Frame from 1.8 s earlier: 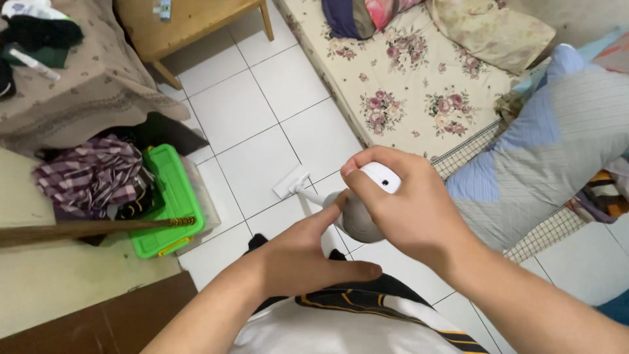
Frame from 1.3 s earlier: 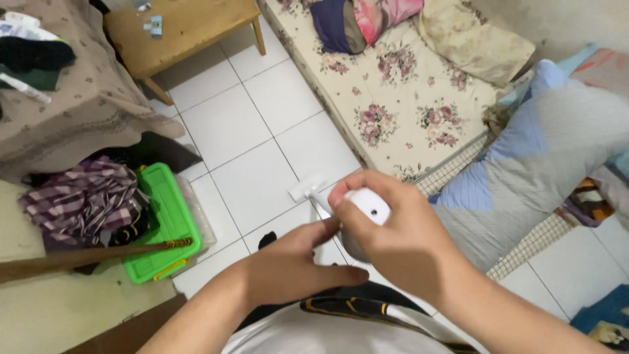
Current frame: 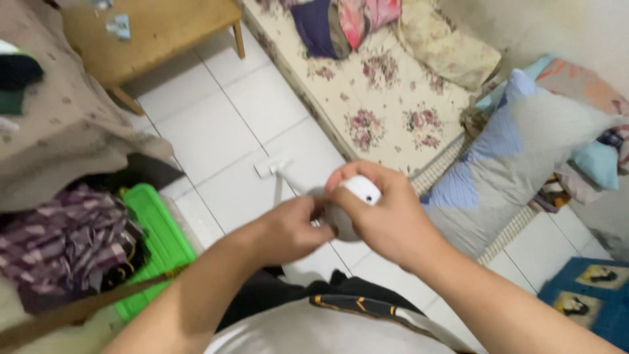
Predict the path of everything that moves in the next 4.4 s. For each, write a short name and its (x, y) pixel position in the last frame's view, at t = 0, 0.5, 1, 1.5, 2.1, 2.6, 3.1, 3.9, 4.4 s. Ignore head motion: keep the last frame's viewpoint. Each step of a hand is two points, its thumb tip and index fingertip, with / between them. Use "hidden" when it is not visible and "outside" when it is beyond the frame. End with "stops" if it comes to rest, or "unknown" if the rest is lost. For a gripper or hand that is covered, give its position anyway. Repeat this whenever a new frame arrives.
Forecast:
white stick vacuum cleaner: (332, 203) (313, 200) (319, 188) (373, 199) (451, 218) (486, 243) (511, 249) (389, 190) (368, 181)
left hand: (331, 231)/(336, 214) (311, 241)/(319, 205) (320, 228)/(324, 190) (375, 237)/(368, 198) (460, 266)/(440, 217) (502, 288)/(473, 249) (512, 292)/(493, 254) (401, 237)/(388, 188) (382, 231)/(380, 180)
right hand: (335, 189)/(332, 190) (319, 187)/(316, 189) (333, 182)/(331, 183) (395, 193)/(389, 195) (475, 216)/(464, 215) (507, 237)/(496, 236) (522, 233)/(507, 213) (412, 185)/(403, 189) (387, 184)/(382, 187)

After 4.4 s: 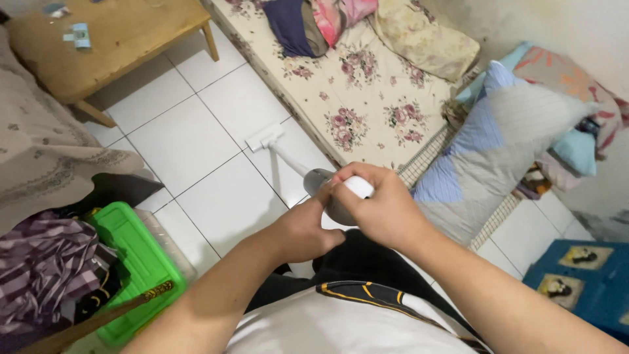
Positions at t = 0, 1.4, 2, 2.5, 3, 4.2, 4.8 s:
white stick vacuum cleaner: (322, 185) (433, 215) (475, 226) (484, 230) (474, 227) (329, 147) (270, 93)
left hand: (341, 237)/(338, 181) (455, 238)/(447, 245) (491, 244)/(469, 240) (493, 259)/(475, 249) (491, 257)/(467, 249) (356, 173)/(338, 152) (309, 133)/(281, 97)
right hand: (338, 187)/(336, 191) (453, 224)/(447, 232) (496, 225)/(489, 232) (516, 240)/(501, 239) (510, 239)/(497, 239) (351, 130)/(347, 137) (281, 62)/(281, 74)

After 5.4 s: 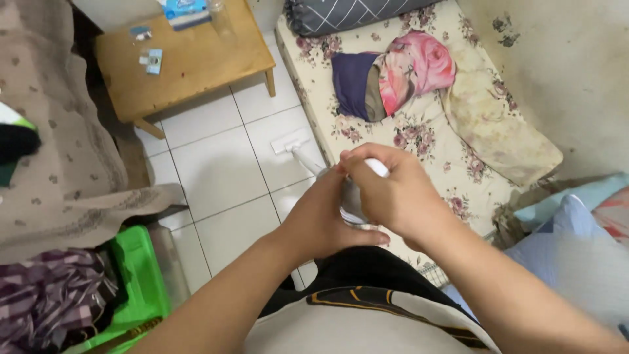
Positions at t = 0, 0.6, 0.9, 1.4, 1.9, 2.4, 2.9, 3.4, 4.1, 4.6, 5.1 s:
white stick vacuum cleaner: (346, 187) (394, 119) (393, 118) (401, 119) (407, 125) (410, 133) (413, 128) (416, 125) (395, 137) (402, 126) (387, 121)
left hand: (383, 242)/(361, 162) (408, 166)/(388, 121) (411, 170)/(397, 132) (412, 171)/(399, 140) (419, 173)/(406, 121) (421, 185)/(402, 125) (423, 186)/(403, 140) (434, 184)/(417, 137) (413, 188)/(392, 128) (408, 190)/(398, 162) (391, 186)/(382, 152)
right hand: (349, 160)/(342, 170) (407, 101)/(390, 93) (408, 90)/(391, 95) (416, 92)/(398, 99) (427, 101)/(407, 108) (434, 104)/(412, 114) (437, 98)/(414, 109) (441, 91)/(419, 102) (411, 114)/(392, 122) (400, 135)/(380, 111) (399, 125)/(373, 95)

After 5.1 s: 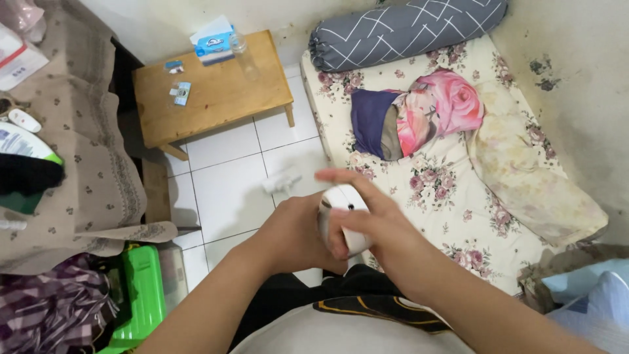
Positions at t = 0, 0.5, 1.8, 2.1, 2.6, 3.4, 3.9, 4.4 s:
white stick vacuum cleaner: (335, 204) (337, 207) (319, 203) (292, 200) (250, 208) (169, 225) (141, 244) (136, 242)
left hand: (341, 267)/(340, 226) (344, 260)/(339, 226) (327, 262)/(328, 220) (302, 250)/(301, 204) (267, 259)/(268, 206) (182, 278)/(192, 231) (163, 291)/(167, 241) (158, 288)/(162, 244)
right hand: (330, 222)/(315, 183) (324, 206)/(316, 196) (302, 209)/(293, 189) (279, 201)/(275, 197) (248, 186)/(238, 196) (156, 195)/(151, 219) (122, 226)/(121, 241) (113, 221)/(111, 239)

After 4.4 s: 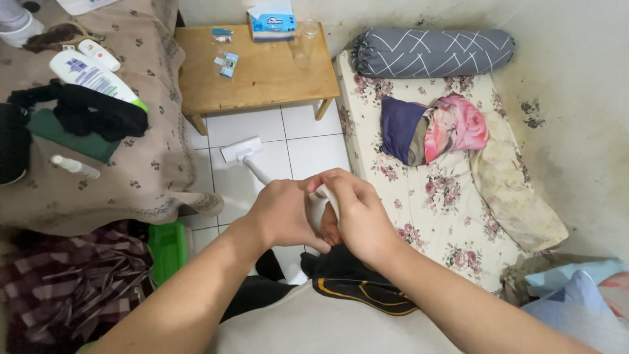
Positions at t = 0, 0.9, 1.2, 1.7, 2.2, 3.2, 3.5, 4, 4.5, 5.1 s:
white stick vacuum cleaner: (317, 202) (368, 196) (406, 185) (430, 184) (428, 188) (322, 197) (297, 200) (257, 216) (246, 225) (264, 230)
left hand: (326, 251)/(312, 210) (385, 246)/(361, 204) (407, 241)/(391, 190) (447, 238)/(423, 193) (450, 241)/(413, 165) (331, 244)/(319, 205) (306, 255)/(300, 215) (266, 275)/(268, 230) (254, 284)/(257, 237) (276, 287)/(275, 240)
right hand: (332, 175)/(312, 194) (382, 180)/(364, 192) (414, 197)/(406, 171) (439, 192)/(423, 174) (442, 191)/(428, 174) (328, 204)/(316, 190) (297, 209)/(288, 192) (245, 223)/(240, 206) (229, 232)/(227, 218) (249, 235)/(248, 223)

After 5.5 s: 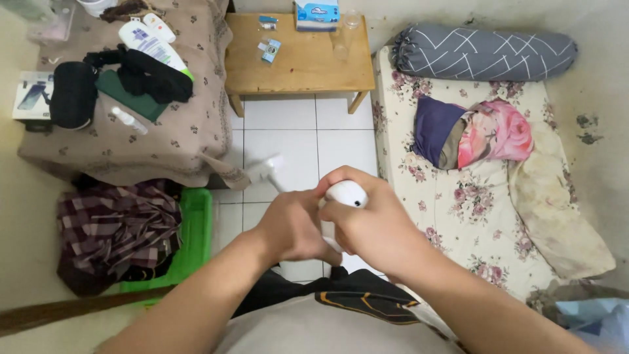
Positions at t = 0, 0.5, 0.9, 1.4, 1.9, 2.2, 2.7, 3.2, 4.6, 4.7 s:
white stick vacuum cleaner: (330, 203) (355, 207) (365, 208) (366, 204) (372, 207) (362, 211) (395, 244) (425, 273) (331, 334) (333, 352)
left hand: (336, 262)/(329, 225) (359, 258)/(346, 201) (365, 261)/(352, 198) (369, 264)/(352, 210) (374, 268)/(353, 238) (363, 259)/(358, 198) (413, 290)/(389, 215) (451, 324)/(418, 243) outside/(343, 320) outside/(349, 341)
right hand: (324, 210)/(317, 198) (363, 212)/(354, 201) (374, 210)/(365, 196) (370, 202)/(360, 193) (376, 213)/(366, 205) (369, 215)/(361, 207) (405, 247)/(397, 239) (443, 267)/(438, 261) outside/(346, 352) outside

